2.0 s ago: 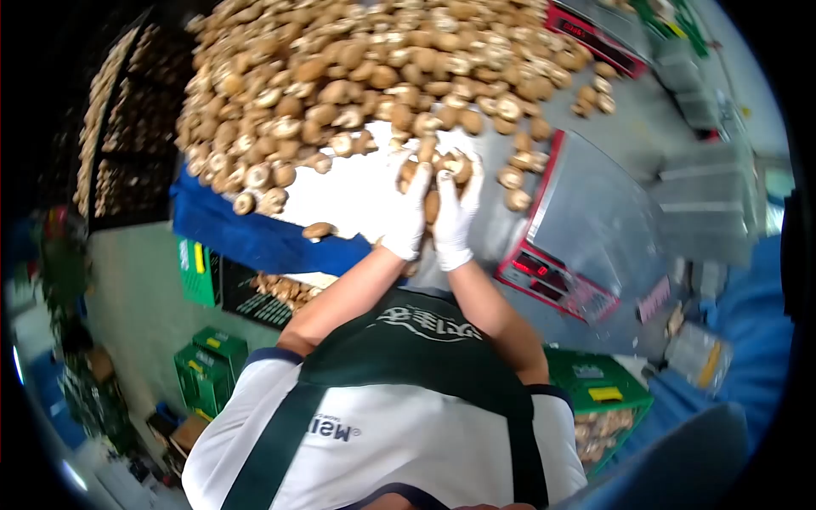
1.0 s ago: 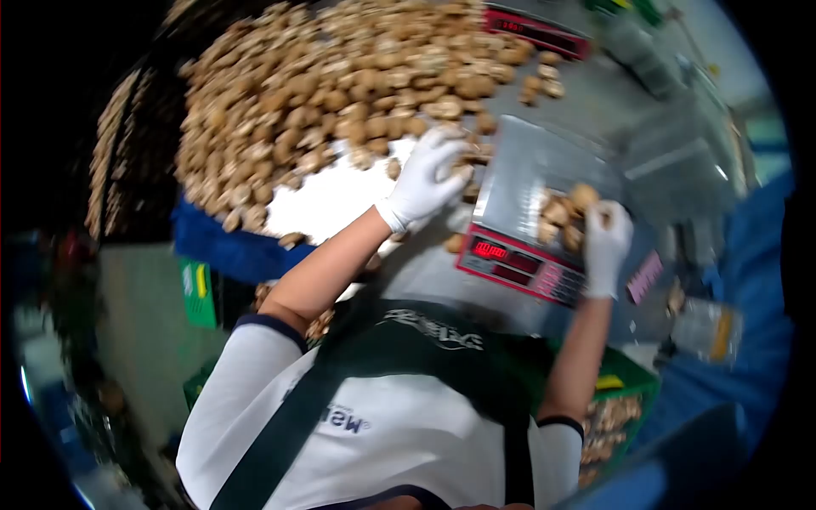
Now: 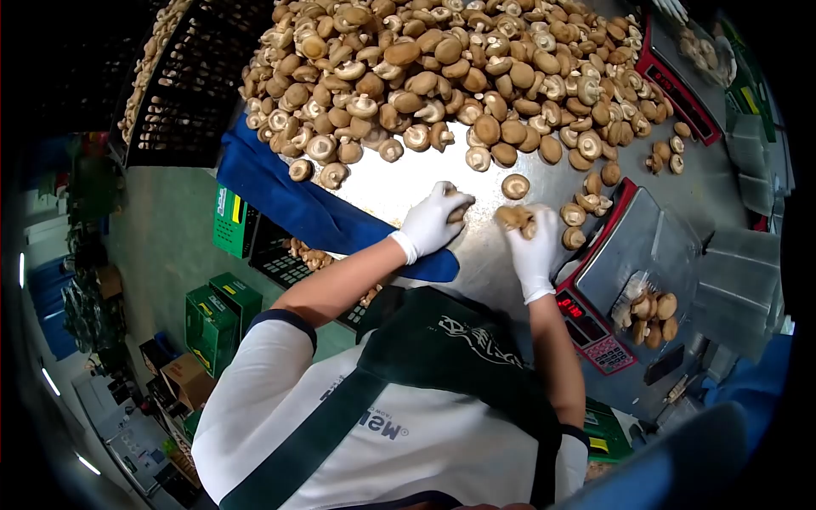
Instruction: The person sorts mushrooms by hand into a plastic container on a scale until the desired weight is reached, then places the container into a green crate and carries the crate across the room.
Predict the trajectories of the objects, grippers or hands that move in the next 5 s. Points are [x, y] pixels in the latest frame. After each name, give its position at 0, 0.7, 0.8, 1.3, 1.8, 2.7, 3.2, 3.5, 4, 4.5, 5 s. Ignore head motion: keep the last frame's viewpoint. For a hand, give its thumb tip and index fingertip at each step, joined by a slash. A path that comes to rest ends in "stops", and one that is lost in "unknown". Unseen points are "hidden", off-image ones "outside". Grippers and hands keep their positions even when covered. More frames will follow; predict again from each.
clear plastic clamshell container: [650, 303] [650, 303] [650, 303] [650, 303] [650, 303] [650, 303] [650, 303] [650, 303] [650, 303] [661, 319] [634, 294]
handful of brown mushrooms: [515, 221] [559, 235] [627, 282] [668, 336] [671, 329] hidden hidden hidden hidden hidden hidden
brown mushroom: hidden [594, 369] [594, 369] [594, 369] [594, 369] [554, 358] [551, 337] hidden hidden hidden hidden
left hand: [462, 222]/[471, 199] [566, 259]/[570, 205] [628, 305]/[641, 250] [648, 346]/[679, 315] [558, 265]/[564, 267] [512, 316]/[519, 311] [507, 303]/[517, 289] [449, 194]/[437, 177] [593, 247]/[594, 207] [696, 285]/[700, 263] [613, 302]/[614, 296]
right hand: [508, 225]/[522, 212] [551, 250]/[574, 209] [610, 286]/[647, 259] [651, 354]/[678, 343] [576, 335]/[609, 310] [687, 337]/[701, 324] [651, 310]/[669, 284] [505, 292]/[546, 258] [639, 358]/[657, 342] [688, 388]/[694, 361] [631, 356]/[648, 343]

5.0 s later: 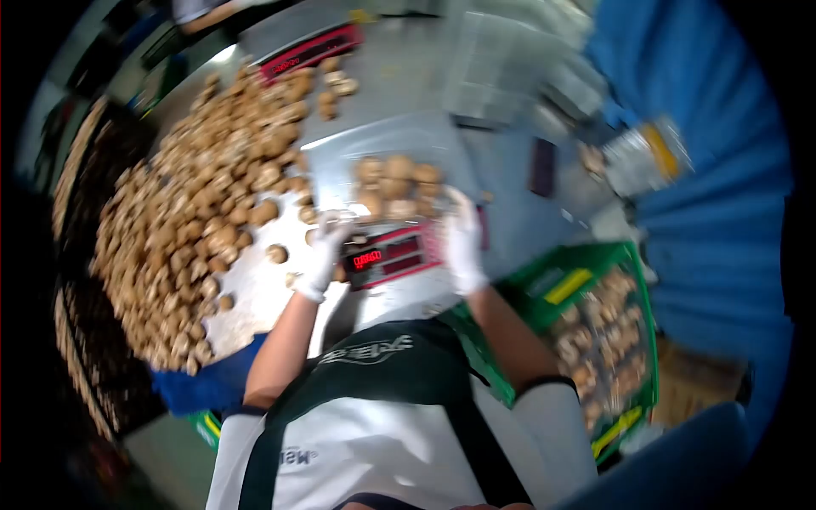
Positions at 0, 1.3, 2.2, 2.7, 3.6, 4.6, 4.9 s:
left hand: [350, 224]/[350, 220] [351, 291]/[357, 284] [299, 315]/[279, 300] [245, 296]/[220, 298] [239, 285]/[214, 273] [251, 284]/[231, 274] [291, 330]/[272, 303]
right hand: [448, 216]/[445, 191] [683, 255]/[690, 245] [595, 19]/[587, 3] [417, 268]/[408, 242] [235, 245]/[235, 236] [234, 267]/[223, 252] [286, 286]/[272, 258]

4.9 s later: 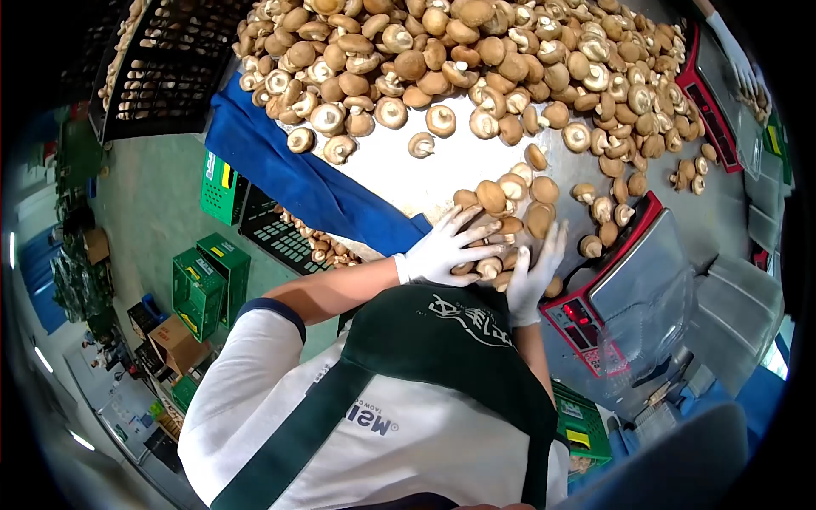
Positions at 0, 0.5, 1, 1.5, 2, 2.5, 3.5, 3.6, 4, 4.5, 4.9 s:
clear plastic clamshell container: [644, 325] [644, 325] [644, 325] [644, 325] [644, 325] [644, 325] [654, 342] [649, 343] [648, 327] stops
handful of brown mushrooms: hidden hidden hidden [520, 182] [519, 163] [526, 182] [653, 350] [650, 353] [649, 335] stops
left hand: [475, 277]/[501, 248] [447, 255]/[424, 179] [467, 248]/[442, 166] [500, 177]/[454, 113] [523, 156]/[480, 110] [520, 177]/[522, 161] [649, 373]/[690, 339] [631, 382]/[681, 346] [615, 264]/[640, 216] [511, 190]/[498, 141] [522, 181]/[529, 149]
right hand: [525, 249]/[553, 221] [489, 294]/[545, 270] [526, 260]/[581, 250] [508, 205]/[580, 195] [526, 177]/[556, 152] [539, 203]/[554, 170] [687, 355]/[697, 337] [670, 359]/[691, 351] [670, 397]/[687, 388] [673, 383]/[694, 378] [677, 359]/[695, 345]

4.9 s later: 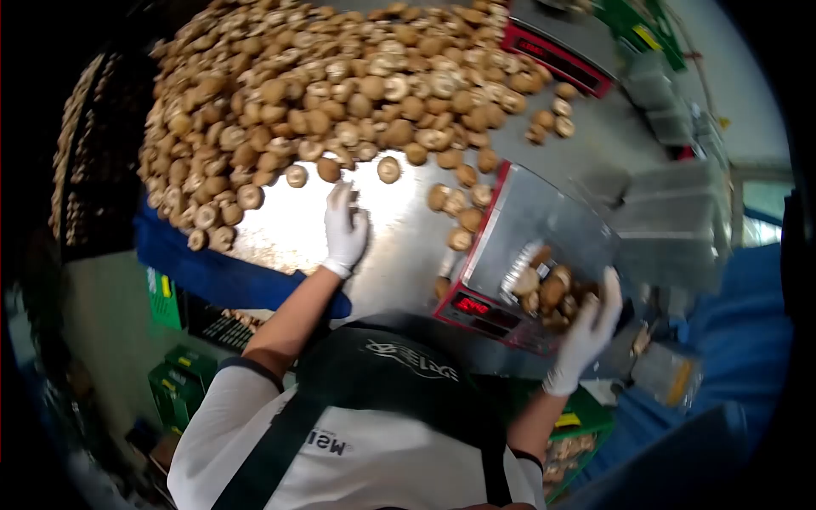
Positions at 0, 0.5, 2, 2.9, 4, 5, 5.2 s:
brown mushroom: hidden hidden hidden [406, 305] [388, 266] hidden hidden
left hand: [362, 210]/[352, 181] [394, 178]/[385, 159] [403, 296]/[414, 287] [403, 278]/[427, 278] [347, 239]/[390, 255] [545, 299]/[563, 249] [477, 276]/[480, 235]
right hand: [593, 297]/[609, 274] [429, 199]/[432, 185] [569, 386]/[595, 349] [529, 325]/[552, 312] [486, 328]/[504, 305] [567, 279]/[595, 251] [637, 332]/[640, 308]

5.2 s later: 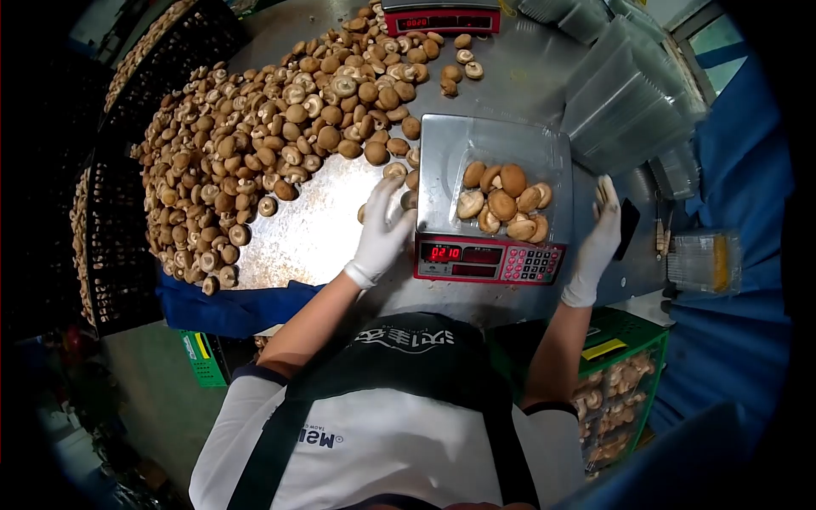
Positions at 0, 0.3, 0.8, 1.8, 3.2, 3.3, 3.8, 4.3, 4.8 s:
clear plastic clamshell container: [505, 198] [505, 198] [506, 195] [497, 212] hidden hidden hidden hidden hidden
green crate of packed mushrooms: [609, 382] [609, 382] [609, 382] [609, 382] [592, 455] [593, 457] [577, 474] outside outside
left hand: [416, 214]/[402, 179] [362, 193]/[353, 170] [467, 79]/[477, 94] [432, 219]/[429, 216] [602, 370]/[608, 352] [608, 359]/[606, 340] [613, 349]/[611, 345] [635, 413]/[633, 403] outside
right hand: [610, 200]/[605, 179] [626, 257]/[621, 234] [600, 246]/[591, 227] [534, 252]/[551, 236] [559, 504]/[554, 502] [563, 500]/[557, 498] [559, 507]/[552, 501] outside outside

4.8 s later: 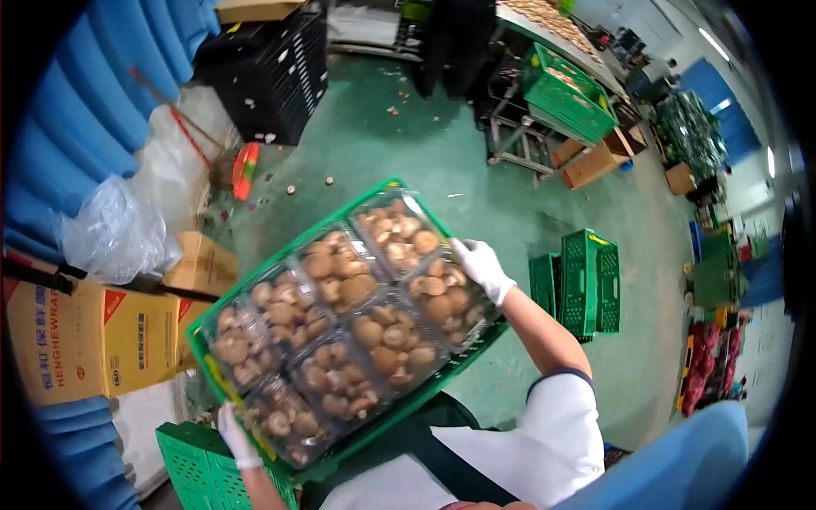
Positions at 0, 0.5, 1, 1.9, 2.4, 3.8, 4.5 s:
green crate of packed mushrooms: [347, 329] [344, 255] [312, 244] [312, 244] hidden hidden hidden
folded green plastic crate: [204, 469] [204, 469] [204, 469] [204, 469] [204, 469] [219, 444] [203, 460]
left hand: [226, 403]/[235, 404] [286, 287]/[290, 290] [296, 309]/[294, 315] [358, 278]/[355, 278] [474, 312]/[472, 312] [222, 456]/[218, 458] [229, 461]/[232, 462]
right hand: [454, 239]/[459, 251] [408, 208]/[411, 217] [316, 246]/[314, 244] [385, 403]/[384, 405] [435, 403]/[433, 398] [199, 433]/[193, 425] [162, 429]/[157, 420]

